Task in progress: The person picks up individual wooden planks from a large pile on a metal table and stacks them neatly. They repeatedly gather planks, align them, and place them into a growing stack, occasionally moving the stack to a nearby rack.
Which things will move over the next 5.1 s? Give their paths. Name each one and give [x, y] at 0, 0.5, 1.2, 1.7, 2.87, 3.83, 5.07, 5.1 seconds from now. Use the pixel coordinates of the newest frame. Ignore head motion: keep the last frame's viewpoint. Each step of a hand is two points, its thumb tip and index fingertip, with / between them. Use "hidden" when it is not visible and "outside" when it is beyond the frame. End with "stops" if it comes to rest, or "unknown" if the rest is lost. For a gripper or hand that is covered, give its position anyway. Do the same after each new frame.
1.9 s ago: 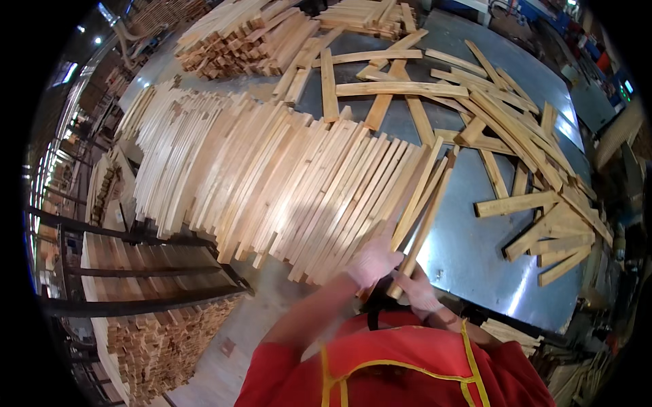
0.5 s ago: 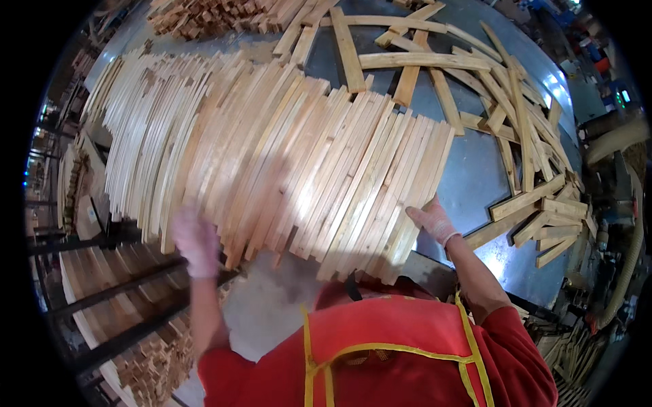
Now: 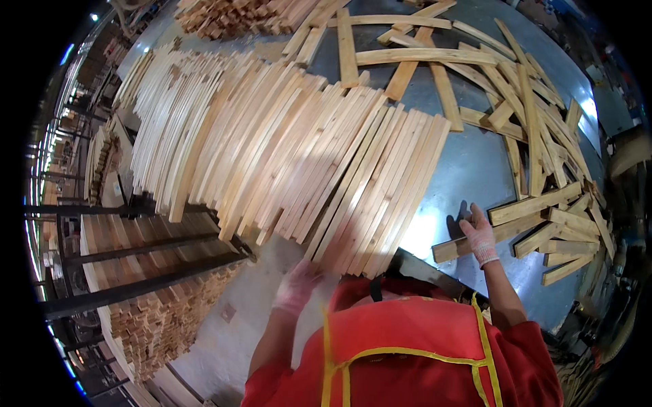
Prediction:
brown wooden plank: [486, 237] [486, 237] [496, 238] [486, 240] [388, 171] hidden hidden hidden
tan wooden plank: [535, 203] [535, 203] [535, 203] [522, 206] [408, 171] hidden hidden hidden
left hand: [299, 261]/[311, 259] [358, 207]/[341, 173] [296, 199]/[281, 165] [419, 269]/[431, 245] [375, 209]/[364, 188] [433, 215]/[431, 181] [378, 252]/[380, 226] [376, 250]/[380, 225]
right hand: [460, 224]/[470, 205] [411, 213]/[417, 196] [479, 255]/[477, 232] [531, 194]/[542, 188] [398, 240]/[396, 219] [510, 178]/[521, 159] [481, 182]/[484, 156] [487, 185]/[489, 158]

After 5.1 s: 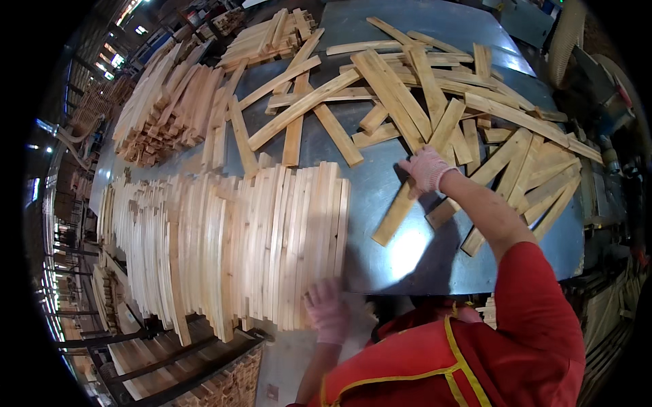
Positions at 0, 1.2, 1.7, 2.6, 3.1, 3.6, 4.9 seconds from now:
yellowish wooden plank: [418, 175] [307, 255] [180, 294] hidden hidden hidden hidden
slim wooden plank: hidden [409, 142] [411, 121] [357, 247] [348, 229] [348, 229] hidden
light wooden plank: hidden hidden hidden [406, 134] [398, 119] [384, 241] [348, 254]
long wooden plank: hidden hidden hidden [442, 142] [442, 142] [442, 142] [403, 254]
tan wooden plank: hidden hidden hidden [467, 188] [467, 188] [467, 188] [407, 239]
left hand: [342, 300]/[333, 279] [318, 279]/[312, 259] [193, 285]/[182, 281] [227, 280]/[213, 268] [352, 288]/[344, 264] [360, 281]/[348, 256] [383, 305]/[371, 280]
right hand: [415, 192]/[406, 165] [356, 286]/[339, 258] [398, 139]/[407, 111] [357, 327]/[366, 315] [416, 172]/[427, 144] [366, 312]/[361, 300] [403, 258]/[419, 229]

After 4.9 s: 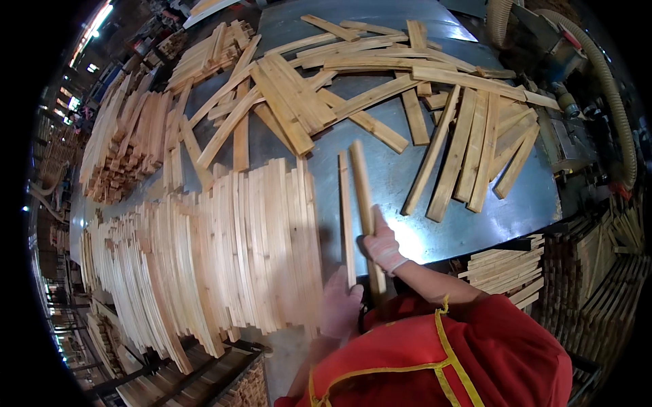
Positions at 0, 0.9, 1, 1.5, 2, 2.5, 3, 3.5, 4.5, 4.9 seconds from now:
yellowish wooden plank: [430, 151] [393, 196] [395, 196] [335, 225] [339, 244] hidden hidden hidden hidden hidden
pale wooden plank: [469, 81] [469, 81] [499, 94] [410, 173] [323, 281] hidden hidden hidden hidden hidden
bundle of wooden planks: hidden hidden hidden hidden [319, 252] [351, 233] [340, 197] [340, 257] [287, 256] [287, 256]
cream wooden plank: hidden hidden hidden hidden hidden hidden hidden hidden [346, 235] [359, 239]
left hand: [357, 288]/[339, 266] [389, 275]/[363, 245] [383, 274]/[364, 245] [351, 298]/[335, 279] [287, 323]/[288, 321] [309, 254]/[299, 252] [331, 213]/[293, 205] [306, 249]/[289, 226] [336, 318]/[346, 314] [344, 341]/[341, 333]
right hand: [367, 237]/[378, 207] [423, 142]/[421, 125] [442, 119]/[439, 95] [442, 193]/[428, 168] [340, 235]/[348, 218] [362, 202]/[375, 183] [362, 184]/[365, 157] [366, 236]/[371, 193] [365, 293]/[371, 296] [376, 296]/[370, 291]

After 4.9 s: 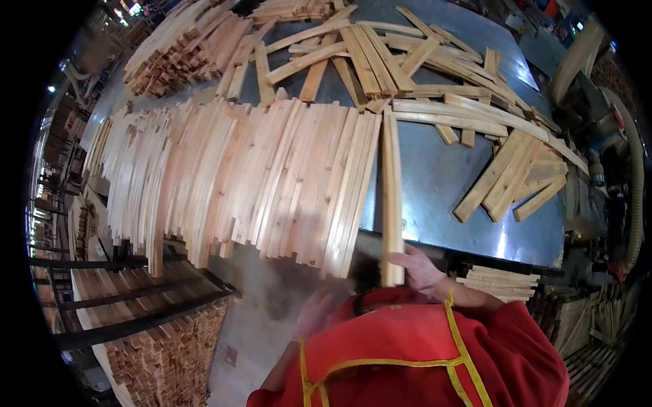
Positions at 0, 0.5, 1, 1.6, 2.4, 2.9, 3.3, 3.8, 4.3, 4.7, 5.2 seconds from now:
bundle of wooden planks: [324, 188] [324, 188] [324, 188] [316, 181] [350, 190] [350, 185] [339, 178] [339, 178] [356, 186] [350, 190] [333, 190]
cream wooden plank: [393, 198] [388, 179] [374, 201] hidden hidden hidden hidden hidden hidden hidden hidden
thin tan wooden plank: hidden [316, 202] [228, 191] hidden hidden hidden hidden hidden hidden hidden hidden
orange-tinted wooden plank: hidden hidden hidden hidden hidden [354, 169] [381, 113] [318, 170] [157, 203] hidden hidden
left hand: [336, 296]/[334, 288] [329, 214]/[321, 194] [245, 227]/[230, 202] [232, 225]/[220, 210] [288, 245]/[271, 232] [385, 225]/[361, 196] [398, 154]/[373, 136] [329, 177]/[322, 168] [169, 204]/[160, 187] [297, 237]/[282, 223] [319, 257]/[293, 225]
right hand: [391, 255]/[385, 251] [399, 257]/[394, 246] [379, 222]/[382, 226] [366, 210]/[392, 196] [399, 178]/[409, 160] [359, 127]/[350, 110] [420, 77]/[412, 61] [339, 215]/[334, 199] [410, 180]/[425, 160] [388, 193]/[402, 186] [391, 231]/[386, 215]

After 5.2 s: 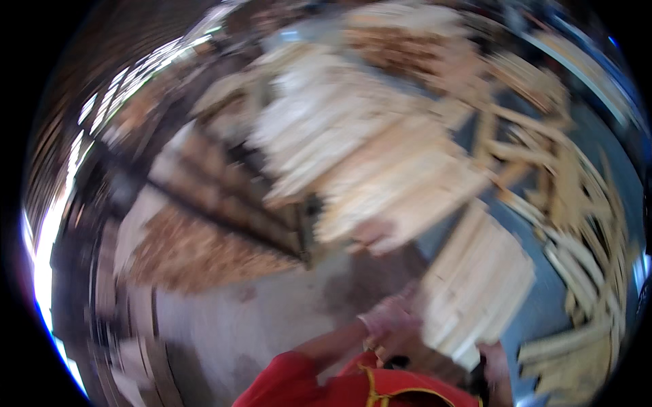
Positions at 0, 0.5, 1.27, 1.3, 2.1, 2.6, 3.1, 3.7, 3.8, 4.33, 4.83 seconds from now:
bundle of wooden planks: [474, 280] [331, 306] [136, 291] [133, 289] [135, 235] hidden hidden hidden hidden hidden hidden
pinkish wooden plank: hidden hidden hidden hidden hidden hidden [529, 219] [529, 219] [529, 219] [529, 219] [463, 232]
long pale wooden plank: hidden hidden hidden hidden hidden hidden [549, 302] [549, 302] [549, 302] [549, 292] [534, 271]
left hand: [419, 319]/[424, 279] [292, 379]/[269, 339] [159, 339]/[138, 333] [155, 338]/[136, 333] [137, 250]/[136, 245] [128, 226]/[123, 220] [225, 284]/[230, 263] [405, 283]/[429, 261] [429, 273]/[450, 249] [511, 245]/[502, 241] [454, 246]/[457, 225]
right hand: [479, 342]/[484, 326] [380, 346]/[379, 340] [162, 293]/[161, 280] [158, 291]/[155, 279] [132, 239]/[135, 227] [158, 286]/[165, 267] [254, 349]/[279, 342] [424, 346]/[450, 341] [463, 337]/[487, 334] [543, 324]/[554, 312] [519, 313]/[523, 305]

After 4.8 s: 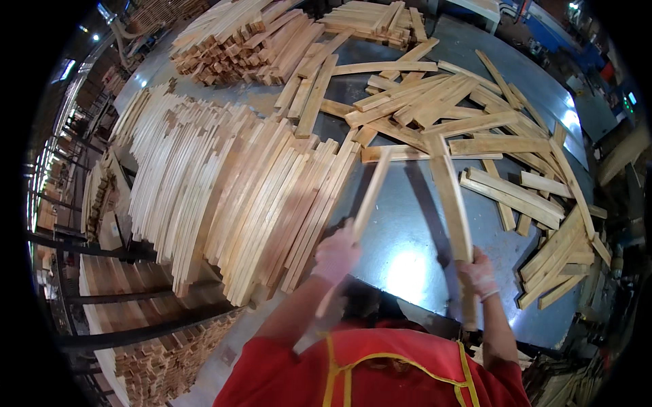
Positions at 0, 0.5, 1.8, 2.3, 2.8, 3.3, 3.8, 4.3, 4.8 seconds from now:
pinkish wooden plank: [357, 226] [332, 200] hidden hidden hidden hidden hidden hidden hidden
long pale wooden plank: [454, 219] [349, 202] hidden hidden hidden hidden hidden hidden hidden
whitish wooden plank: hidden hidden [508, 262] [456, 233] [363, 211] hidden hidden hidden hidden
light wooden plank: hidden hidden hidden [500, 212] [499, 222] [394, 240] [354, 230] hidden hidden
golden wooden plank: hidden hidden [519, 255] [519, 255] [519, 255] [469, 251] [428, 235] [364, 222] [358, 245]
cream wooden plank: hidden hidden hidden hidden [506, 228] [506, 228] [506, 228] [470, 201] [370, 246]
left hand: [357, 239]/[349, 216] [336, 246]/[326, 219] [342, 254]/[340, 228] [436, 285]/[424, 247] [347, 246]/[336, 216] [369, 294]/[368, 272] [396, 281]/[386, 246] [343, 275]/[337, 253] [306, 321]/[309, 315]
right hand: [459, 263]/[460, 252] [334, 258]/[341, 245] [359, 283]/[367, 262] [443, 252]/[458, 237] [470, 234]/[466, 219] [462, 260]/[485, 244] [411, 276]/[420, 253] [479, 224]/[482, 195] [362, 242]/[367, 234]

